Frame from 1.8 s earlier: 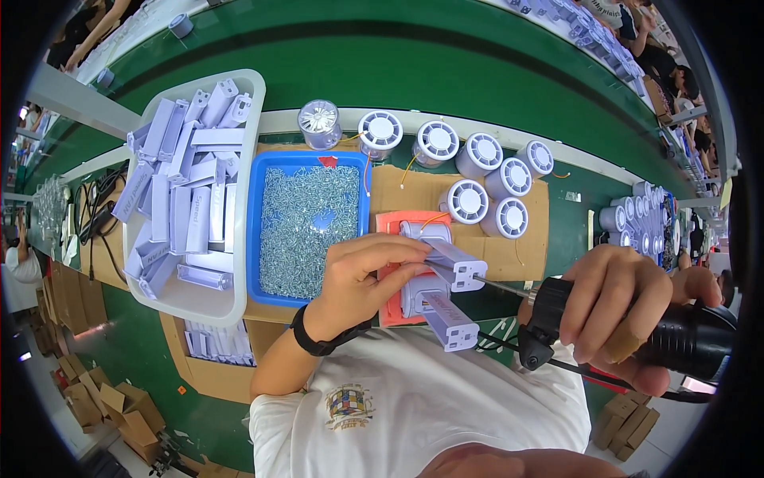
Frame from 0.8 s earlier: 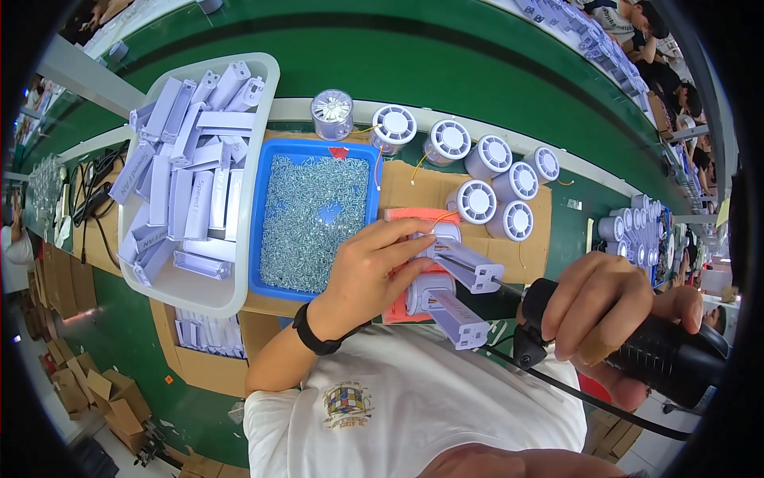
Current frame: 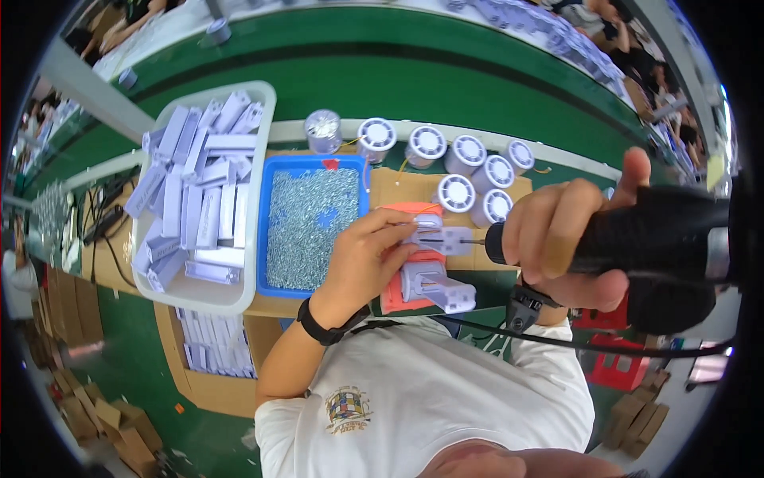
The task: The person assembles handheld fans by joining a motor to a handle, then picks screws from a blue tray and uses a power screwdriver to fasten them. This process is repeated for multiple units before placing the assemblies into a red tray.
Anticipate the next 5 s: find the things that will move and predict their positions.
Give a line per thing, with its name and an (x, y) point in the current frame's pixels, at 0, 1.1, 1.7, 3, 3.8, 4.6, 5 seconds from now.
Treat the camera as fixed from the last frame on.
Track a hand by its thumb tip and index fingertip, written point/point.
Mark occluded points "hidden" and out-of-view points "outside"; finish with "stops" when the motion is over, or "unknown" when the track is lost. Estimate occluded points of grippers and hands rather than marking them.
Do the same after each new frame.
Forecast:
black power screwdriver: (609, 239) (546, 255) (544, 244) stops
lavender handheld fan assembly: (438, 237) (438, 237) (444, 236) (597, 143) stops
lavender handheld fan assembly: (436, 288) (436, 288) (439, 290) (590, 150) stops
round lavender fan motor: (218, 31) (218, 31) (218, 31) (268, 26) (155, 361) (215, 450) (314, 449)
lavender fan handle: hidden hidden hidden hidden hidden (333, 236) (391, 255)
left hand: (408, 250)/(412, 228) (395, 302)/(405, 257) (394, 299)/(388, 258) (272, 32)/(263, 15) (138, 369)/(133, 286) (253, 393)/(245, 303) (358, 388)/(349, 305)
right hand: (617, 350)/(663, 202) (555, 259)/(542, 232) (452, 282)/(467, 256) (546, 175)/(554, 145) (264, 192)/(267, 173) (367, 174)/(351, 226) (404, 245)/(381, 225)

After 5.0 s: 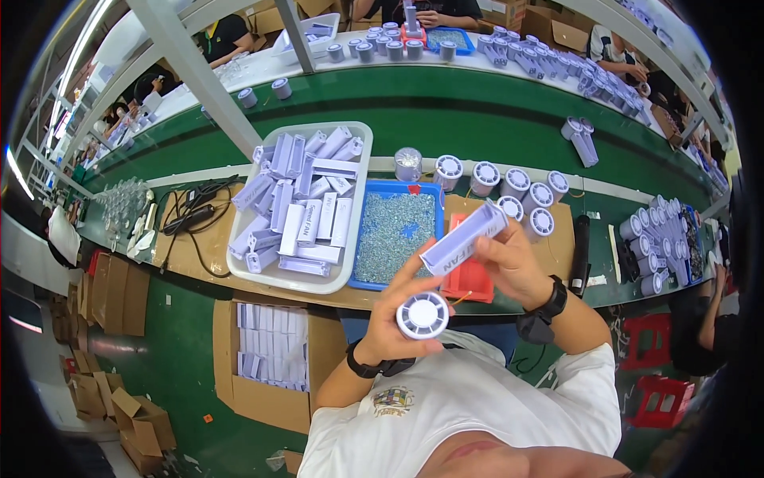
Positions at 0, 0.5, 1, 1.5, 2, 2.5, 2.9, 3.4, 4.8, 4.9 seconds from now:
round lavender fan motor: (423, 317) (363, 272) (387, 273) (408, 273) (407, 272) (418, 272) (434, 283) (447, 295) (477, 235) (478, 235)
lavender fan handle: (463, 239) (473, 273) (473, 283) (469, 282) (471, 287) (473, 291) (478, 299) (479, 329) (488, 242) (488, 243)
round lavender fan motor: (282, 88) (282, 88) (282, 88) (282, 88) (282, 88) (282, 88) (282, 88) (282, 88) (282, 88) (399, 63)
left hand: (433, 346)/(433, 273) (350, 301)/(347, 242) (362, 295)/(380, 237) (403, 302)/(398, 243) (420, 302)/(390, 247) (424, 316)/(385, 253) (450, 330)/(435, 280) (455, 347)/(453, 292) (348, 84)/(339, 74) (354, 85)/(344, 74)
right hand: (473, 227)/(456, 221) (465, 300)/(459, 267) (469, 314)/(465, 287) (469, 312)/(465, 279) (464, 316)/(461, 288) (450, 322)/(463, 295) (453, 345)/(474, 310) (463, 329)/(458, 288) (479, 263)/(482, 236) (479, 264)/(482, 237)

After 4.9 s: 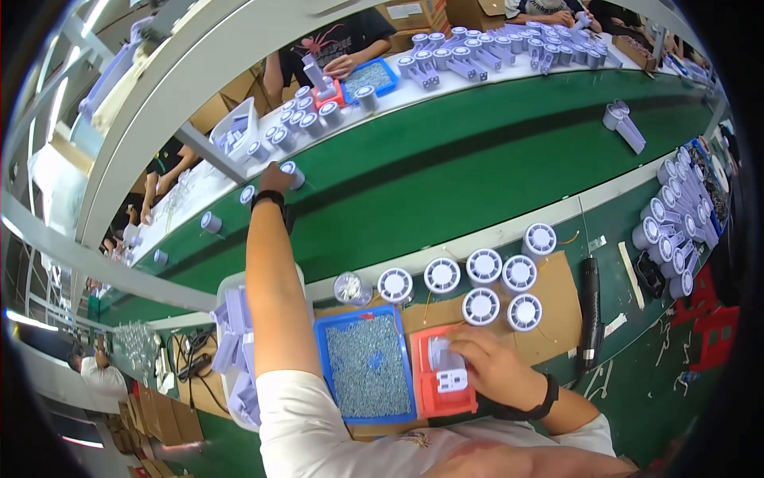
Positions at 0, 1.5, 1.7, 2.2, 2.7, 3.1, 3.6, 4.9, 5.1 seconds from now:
round lavender fan motor: (291, 174) (546, 281) stops
round lavender fan motor: (248, 195) (248, 195) (272, 187) (322, 190) (568, 237) (565, 249) stops
round lavender fan motor: (210, 222) (210, 222) (210, 222) (210, 222) (210, 222) (210, 222) (252, 198) (273, 454) (288, 454)
left hand: (288, 177)/(275, 168) (292, 165)/(280, 158) (277, 189)/(263, 170) (330, 212)/(318, 169) (558, 264)/(565, 218) (554, 246)/(545, 207) (258, 188)/(241, 190) outside/(249, 448) (259, 471)/(261, 447)
right hand: (458, 370)/(452, 348) (647, 355)/(650, 354) (646, 356)/(648, 356) (607, 376)/(616, 372) (616, 409)/(622, 407) (624, 376)/(626, 375) (618, 344)/(615, 340) (297, 383)/(290, 370) (292, 369)/(289, 362)

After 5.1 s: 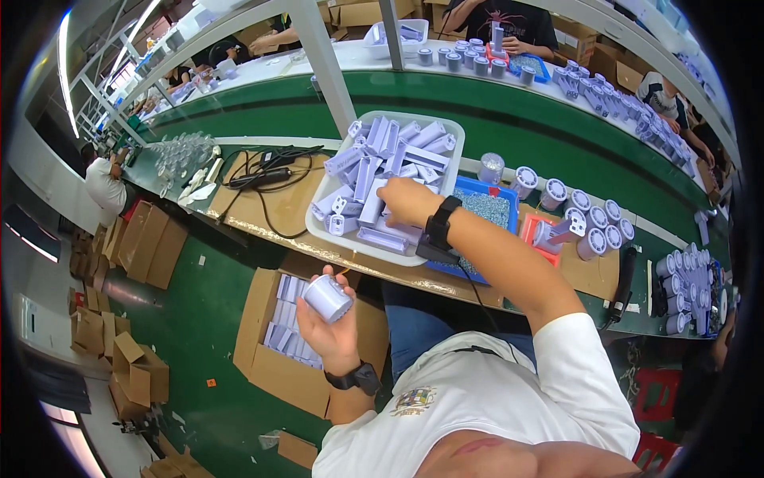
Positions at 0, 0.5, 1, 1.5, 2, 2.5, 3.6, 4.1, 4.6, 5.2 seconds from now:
black power screwdriver: (623, 283) (623, 283) (623, 283) (623, 283) (623, 283) (623, 283) (623, 283) (623, 283) (637, 304) (698, 329)
round lavender fan motor: (327, 299) (361, 281) (430, 268) (443, 259) (473, 261) (486, 260) (547, 268) stops
lavender fan handle: hidden (488, 232) (524, 263) (525, 267) (530, 280) (546, 275) (576, 282) (565, 263) stops
left hand: (293, 297)/(314, 272) (348, 294)/(342, 253) (418, 291)/(414, 235) (440, 280)/(429, 230) (463, 276)/(455, 234) (478, 290)/(474, 257) (515, 308)/(519, 272) (466, 270)/(471, 261) (468, 261)/(467, 258) (491, 265)/(494, 256)
right hand: (395, 212)/(393, 206) (496, 235)/(506, 206) (539, 267)/(538, 241) (540, 274)/(545, 244) (494, 316)/(527, 281) (497, 307)/(532, 278) (538, 295)/(554, 260) (596, 304)/(601, 273) (636, 308)/(637, 294) unknown

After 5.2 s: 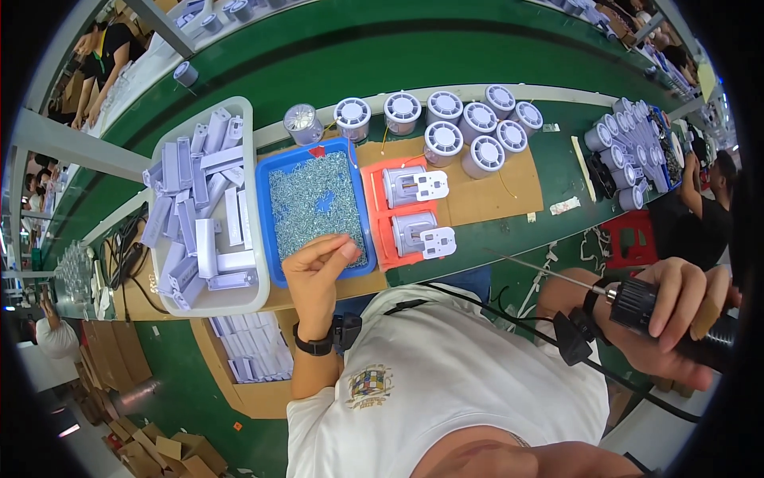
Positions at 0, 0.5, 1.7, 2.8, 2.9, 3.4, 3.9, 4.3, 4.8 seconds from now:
black power screwdriver: (674, 320) (653, 290) (577, 270) (536, 276) (537, 276) (530, 274) (586, 279) (589, 268) (582, 264)
left hand: (349, 249)/(346, 237) (387, 253)/(384, 246) (416, 254)/(413, 241) (414, 258)/(414, 239) (415, 257)/(415, 239) (414, 257)/(413, 238) (352, 260)/(345, 252) (350, 257)/(342, 256) (401, 250)/(402, 235)
right hand: (689, 389)/(722, 303) (696, 379)/(701, 303) (642, 375)/(682, 225) (563, 429)/(612, 239) (564, 428)/(611, 232) (573, 427)/(608, 234) (634, 402)/(700, 232) (639, 391)/(684, 205) (640, 374)/(680, 204)

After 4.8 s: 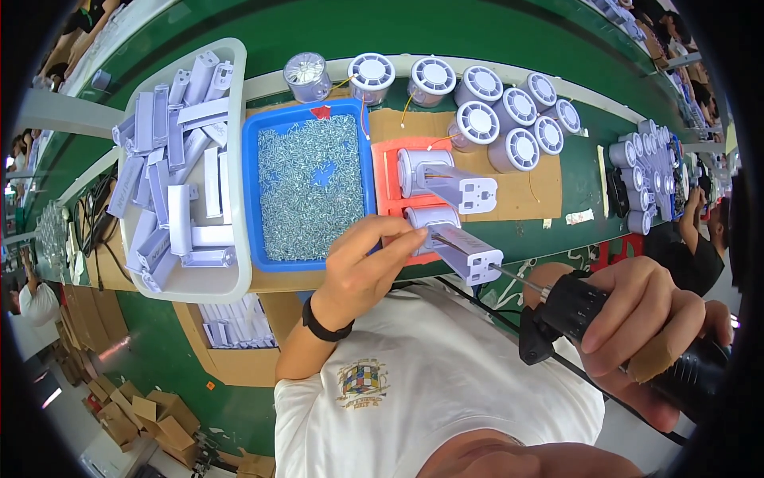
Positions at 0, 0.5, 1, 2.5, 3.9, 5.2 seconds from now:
black power screwdriver: (630, 338) (625, 337) (620, 352) (633, 364) (630, 347) (617, 362)
left hand: (411, 244)/(417, 229) (423, 251)/(421, 236) (423, 255)/(425, 232) (343, 239)/(336, 232) (411, 248)/(415, 241) (421, 255)/(425, 237)

